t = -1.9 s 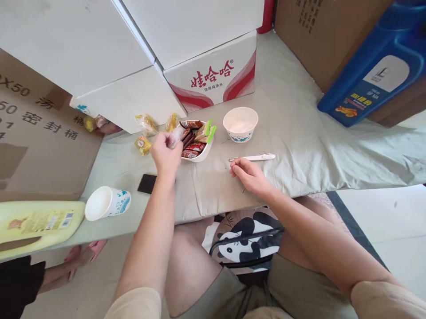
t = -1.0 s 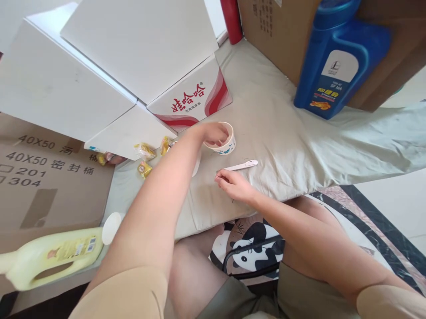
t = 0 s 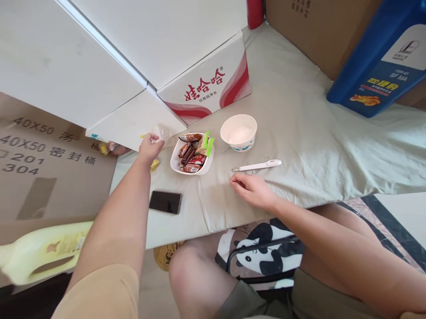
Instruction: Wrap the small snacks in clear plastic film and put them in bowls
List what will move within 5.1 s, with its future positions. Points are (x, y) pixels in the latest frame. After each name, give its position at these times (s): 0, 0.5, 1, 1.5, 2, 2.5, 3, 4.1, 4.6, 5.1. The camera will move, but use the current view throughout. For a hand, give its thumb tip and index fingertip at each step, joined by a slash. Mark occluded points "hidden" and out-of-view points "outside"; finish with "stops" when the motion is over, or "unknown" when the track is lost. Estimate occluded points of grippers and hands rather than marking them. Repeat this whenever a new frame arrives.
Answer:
white utility knife: (258, 166) (252, 170) (252, 163) (243, 172) (238, 178) (258, 165) (257, 169) stops
yellow snack packet: (158, 136) (197, 179) (219, 176) (206, 178) (204, 177) (232, 182) (226, 187) (223, 194) (232, 200) (198, 161)
clear plastic film: (160, 135) (201, 177) (222, 174) (216, 178) (213, 176) (231, 181) (220, 186) (219, 204) (222, 227) (213, 223)
left hand: (165, 142)/(160, 140) (196, 187)/(190, 174) (222, 187)/(210, 169) (210, 183)/(199, 170) (210, 181)/(199, 168) (233, 195)/(221, 176) (198, 184)/(193, 184) (197, 202)/(198, 198) (208, 204)/(210, 207) (201, 207)/(201, 211)
right hand: (233, 184)/(231, 188) (256, 178)/(248, 174) (259, 166)/(255, 163) (249, 178)/(244, 179) (244, 180)/(237, 178) (262, 167)/(255, 161) (250, 178)/(242, 174) (238, 203)/(247, 207) (231, 205)/(219, 192) (196, 173)/(188, 156)

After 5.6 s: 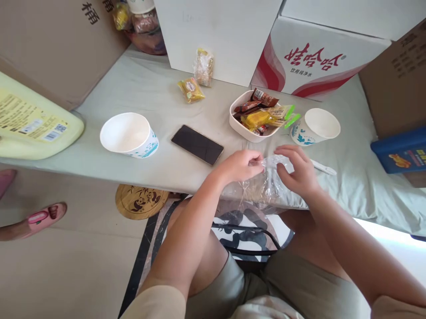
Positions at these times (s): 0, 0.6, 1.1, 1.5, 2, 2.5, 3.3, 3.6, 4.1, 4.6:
clear plastic film: (260, 186) (275, 192) (301, 163) (291, 160) (281, 169) (289, 173) (287, 176) (305, 195) (304, 218) (307, 166)
left hand: (263, 167)/(261, 170) (279, 154)/(269, 155) (276, 149)/(262, 125) (266, 152)/(243, 123) (254, 147)/(253, 145) (258, 141)/(253, 146) (256, 143)/(251, 144) (266, 147)/(261, 148) (274, 162)/(274, 165) (276, 139)/(266, 152)
right hand: (281, 165)/(274, 154) (294, 172)/(289, 173) (344, 160)/(347, 148) (331, 158)/(336, 145) (318, 162)/(315, 159) (327, 164)/(330, 168) (329, 180)/(301, 172) (364, 155)/(335, 161) (298, 176)/(288, 164) (321, 162)/(314, 167)

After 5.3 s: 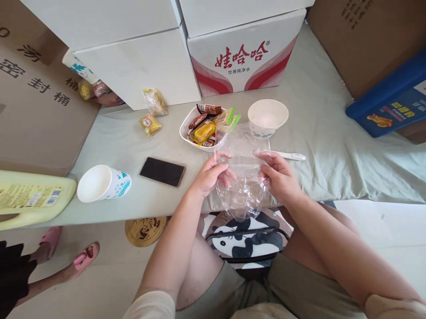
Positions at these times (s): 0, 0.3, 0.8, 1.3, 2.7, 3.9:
left hand: (231, 164)/(230, 159) (227, 165)/(226, 166) (236, 170)/(236, 175) (229, 159)/(234, 169) (235, 161)/(237, 158) (237, 166)/(235, 160)
right hand: (259, 165)/(260, 158) (265, 167)/(270, 170) (270, 155)/(260, 165) (266, 162)/(259, 160) (254, 168)/(253, 163) (255, 172)/(262, 171)

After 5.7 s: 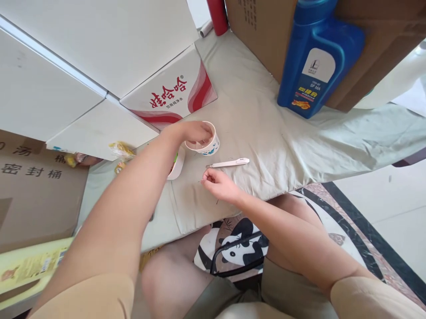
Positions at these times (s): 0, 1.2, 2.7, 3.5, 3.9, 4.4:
white utility knife: (229, 163) (229, 163) (213, 171) (183, 203) (182, 202) (185, 198)
yellow snack packet: (123, 150) (125, 152) (184, 188) (189, 193) (186, 195) (182, 195)
clear plastic film: (122, 149) (125, 151) (184, 187) (190, 191) (188, 193) (185, 192)
left hand: (205, 137)/(208, 135) (131, 157)/(127, 154) (182, 200)/(168, 185) (185, 204)/(175, 186) (183, 204)/(175, 188) (180, 203)/(169, 187)
right hand: (200, 183)/(206, 183) (196, 191)/(204, 194) (218, 172)/(216, 168) (195, 200)/(193, 197) (197, 197)/(194, 194) (201, 192)/(199, 190)

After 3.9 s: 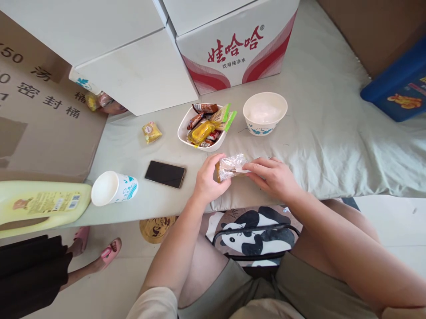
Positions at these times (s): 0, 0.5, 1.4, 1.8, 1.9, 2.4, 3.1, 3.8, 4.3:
white utility knife: (244, 171) (253, 167) (257, 162) (271, 151) (274, 151) (288, 153) stops
yellow snack packet: (229, 167) (226, 166) (217, 157) (236, 172) (238, 171) (235, 172) (236, 166) (233, 168) (230, 171)
clear plastic film: (231, 166) (229, 164) (215, 156) (236, 170) (238, 169) (230, 169) (236, 165) (232, 168) (234, 173)
left hand: (225, 176)/(225, 155) (225, 174)/(217, 153) (208, 166)/(199, 146) (232, 181)/(232, 160) (234, 182)/(234, 161) (216, 160)/(215, 161) (215, 167)/(215, 159) (208, 163)/(212, 163) (204, 173)/(207, 175)
right hand: (248, 172)/(241, 169) (254, 168)/(247, 165) (259, 163)/(252, 160) (276, 153)/(273, 150) (275, 154)/(272, 149) (253, 174)/(243, 165) (260, 166)/(256, 156) (260, 169)/(253, 160) (266, 169)/(266, 172)

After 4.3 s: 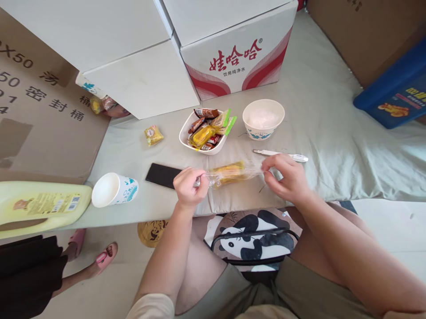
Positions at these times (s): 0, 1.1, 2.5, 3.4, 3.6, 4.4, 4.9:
yellow snack packet: (230, 173) (230, 176) (227, 177) (230, 175) (230, 172) (235, 177) (240, 187)
clear plastic film: (234, 175) (233, 180) (222, 181) (228, 168) (228, 168) (229, 176) (227, 184)
left hand: (205, 175)/(208, 178) (217, 188)/(218, 174) (197, 170)/(190, 164) (202, 167)/(201, 157) (198, 165)/(198, 157) (203, 160)/(203, 165) (212, 165)/(211, 173)
right hand: (265, 171)/(264, 175) (257, 180)/(247, 158) (259, 179)/(248, 161) (257, 182)/(249, 184) (262, 183)/(257, 188) (254, 184)/(248, 183) (249, 188)/(237, 175)

